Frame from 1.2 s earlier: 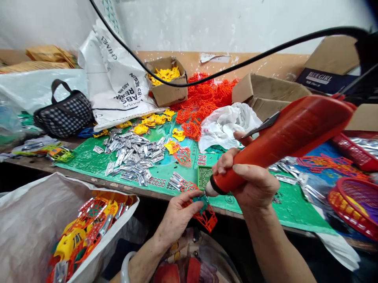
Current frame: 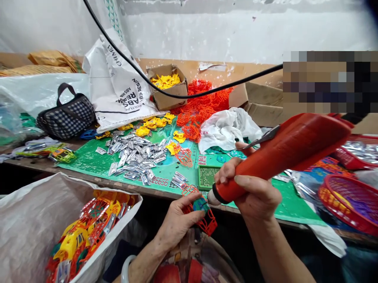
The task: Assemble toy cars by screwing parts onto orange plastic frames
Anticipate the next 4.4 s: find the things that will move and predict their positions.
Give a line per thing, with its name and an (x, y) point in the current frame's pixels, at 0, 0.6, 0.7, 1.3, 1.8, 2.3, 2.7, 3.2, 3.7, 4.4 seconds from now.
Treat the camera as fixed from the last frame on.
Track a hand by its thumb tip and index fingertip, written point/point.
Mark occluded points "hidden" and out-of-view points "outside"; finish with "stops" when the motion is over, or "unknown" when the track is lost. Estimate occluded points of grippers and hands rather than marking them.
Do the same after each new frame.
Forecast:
red electric screwdriver: (282, 153) (260, 143) (256, 140) (240, 140) (242, 137) (244, 138) (243, 140) (250, 127) (244, 93) (244, 93)
orange car frame with teal piece: (201, 210) (196, 197) (196, 195) (195, 192) (196, 192) (196, 193) (196, 193) (182, 190) (171, 189) (166, 189)
left hand: (209, 213)/(205, 195) (195, 194)/(194, 185) (196, 192)/(195, 185) (194, 189)/(193, 184) (196, 189)/(194, 184) (196, 189)/(194, 184) (198, 188)/(194, 184) (181, 187)/(167, 171) (168, 187)/(153, 171) (163, 185)/(158, 176)
right hand: (236, 180)/(237, 154) (220, 170)/(226, 145) (219, 170)/(226, 147) (216, 164)/(222, 139) (217, 165)/(220, 147) (215, 167)/(217, 146) (213, 170)/(218, 147) (219, 151)/(225, 142) (188, 171)/(185, 167) (176, 179)/(180, 176)

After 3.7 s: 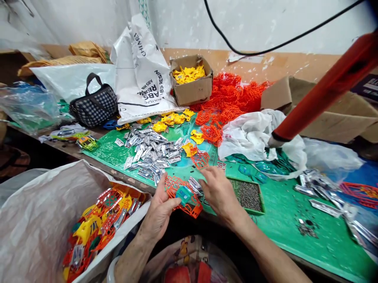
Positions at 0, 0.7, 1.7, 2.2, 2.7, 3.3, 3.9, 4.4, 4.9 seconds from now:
orange car frame with teal piece: (184, 197) (179, 196) (185, 192) (201, 193) (216, 198) (216, 201) (216, 200) (215, 201) (210, 200)
silver side panel: (196, 186) (194, 186) (199, 194) (204, 208) (220, 220) hidden hidden hidden hidden
left hand: (182, 197)/(167, 173) (176, 192)/(172, 179) (185, 188)/(185, 182) (201, 203)/(209, 198) (219, 222)/(226, 222) (219, 225)/(227, 226) (219, 224)/(228, 229) (216, 226)/(226, 228) (211, 222)/(224, 227)
right hand: (206, 179)/(202, 174) (190, 183)/(194, 180) (198, 191)/(199, 186) (209, 207)/(206, 205) (228, 228)/(225, 221) (229, 221)/(235, 219) (230, 219)/(235, 221) (227, 223)/(224, 222) (221, 221)/(212, 208)

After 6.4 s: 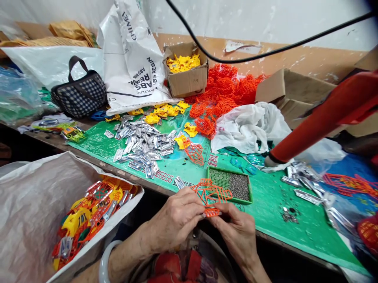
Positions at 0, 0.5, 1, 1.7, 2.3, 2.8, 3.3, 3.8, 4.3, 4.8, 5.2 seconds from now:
red electric screwdriver: (322, 118) (322, 118) (322, 118) (322, 118) (322, 118) (296, 105) (281, 128) (279, 145) (274, 147) (275, 147) (330, 135)
orange car frame with teal piece: (208, 194) (208, 194) (208, 198) (211, 215) (211, 216) (196, 213) (188, 199) (197, 196) stops
silver side panel: (210, 214) hidden hidden hidden (208, 220) (197, 202) (188, 187) (198, 186) stops
left hand: (204, 214)/(209, 217) (201, 215)/(208, 220) (195, 215)/(200, 222) (203, 242)/(226, 242) (211, 236)/(215, 241) (203, 205)/(202, 207) (196, 190)/(196, 189) (206, 189)/(207, 188) stops
right hand: (209, 211)/(210, 212) (208, 212)/(209, 213) (210, 219)/(207, 219) (217, 241)/(225, 224) (218, 217)/(222, 194) (283, 109)/(298, 96) (240, 142)/(246, 134) (237, 160)/(240, 159) (233, 162)/(237, 160) (232, 163)/(236, 162) (256, 158)/(264, 144)

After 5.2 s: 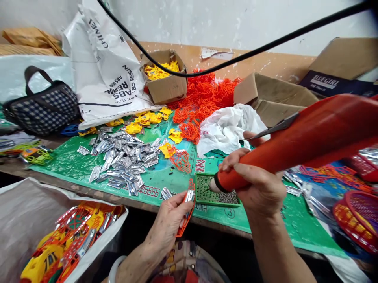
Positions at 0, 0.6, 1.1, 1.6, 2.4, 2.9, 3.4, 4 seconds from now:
red electric screwdriver: (292, 145) (269, 147) (269, 150) (287, 149) (249, 158) (255, 154) (270, 148) (259, 144)
orange car frame with teal piece: (188, 209) (187, 210) (188, 211) (184, 205) (189, 202) stops
silver side panel: (188, 199) (189, 199) (189, 199) (183, 193) (184, 194) (187, 193) stops
left hand: (197, 200)/(198, 196) (198, 201)/(202, 195) (200, 204)/(202, 197) (192, 195)/(192, 192) (192, 193)/(190, 193) (191, 188)/(190, 196) stops
right hand: (235, 166)/(241, 151) (214, 170)/(221, 156) (208, 176)/(212, 174) (224, 169)/(230, 164) (215, 170)/(220, 169) (219, 167)/(225, 167) (213, 173)/(222, 156) (203, 173)/(206, 170)

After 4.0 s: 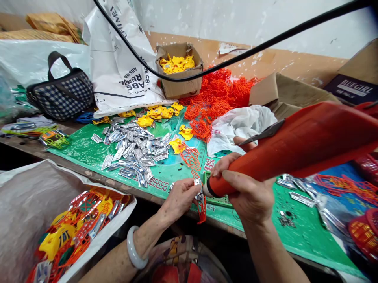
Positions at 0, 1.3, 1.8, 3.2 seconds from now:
red electric screwdriver: (292, 148) (294, 119) stops
orange car frame with teal piece: (200, 198) (180, 203) (151, 194) (187, 203)
silver side panel: (198, 191) (171, 198) (140, 195) hidden
silver side panel: hidden hidden (161, 153) (203, 207)
left hand: (204, 185)/(200, 195) (175, 191)/(178, 186) (142, 182)/(146, 178) (189, 182)/(185, 183)

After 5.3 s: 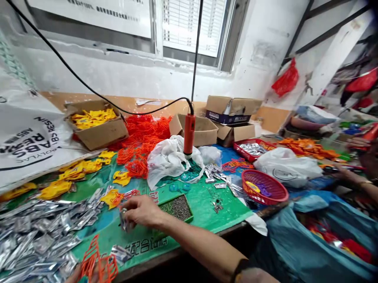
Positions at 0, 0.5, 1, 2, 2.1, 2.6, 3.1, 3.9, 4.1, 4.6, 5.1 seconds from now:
orange car frame with teal piece: hidden hidden (132, 262) (127, 263) (130, 258) (129, 257) (134, 253) (138, 258) (139, 259) (140, 260) (149, 253)
silver side panel: hidden hidden hidden hidden hidden hidden (131, 241) (135, 237) (135, 238) (137, 239) (149, 233)
silver side panel: (125, 219) (111, 232) stops
silver side panel: hidden (210, 180) (209, 178) (135, 258) (137, 257) (131, 275) (139, 267) (144, 281) outside outside (151, 282)
right hand: (116, 221)/(116, 214) (204, 179)/(205, 175) (207, 178)/(208, 175) (133, 260)/(137, 261) (137, 257)/(139, 259) (144, 265)/(131, 277) (153, 256)/(147, 257) (158, 269)/(149, 271) (157, 270)/(151, 273) (158, 269)/(149, 271) (164, 266)/(154, 267)

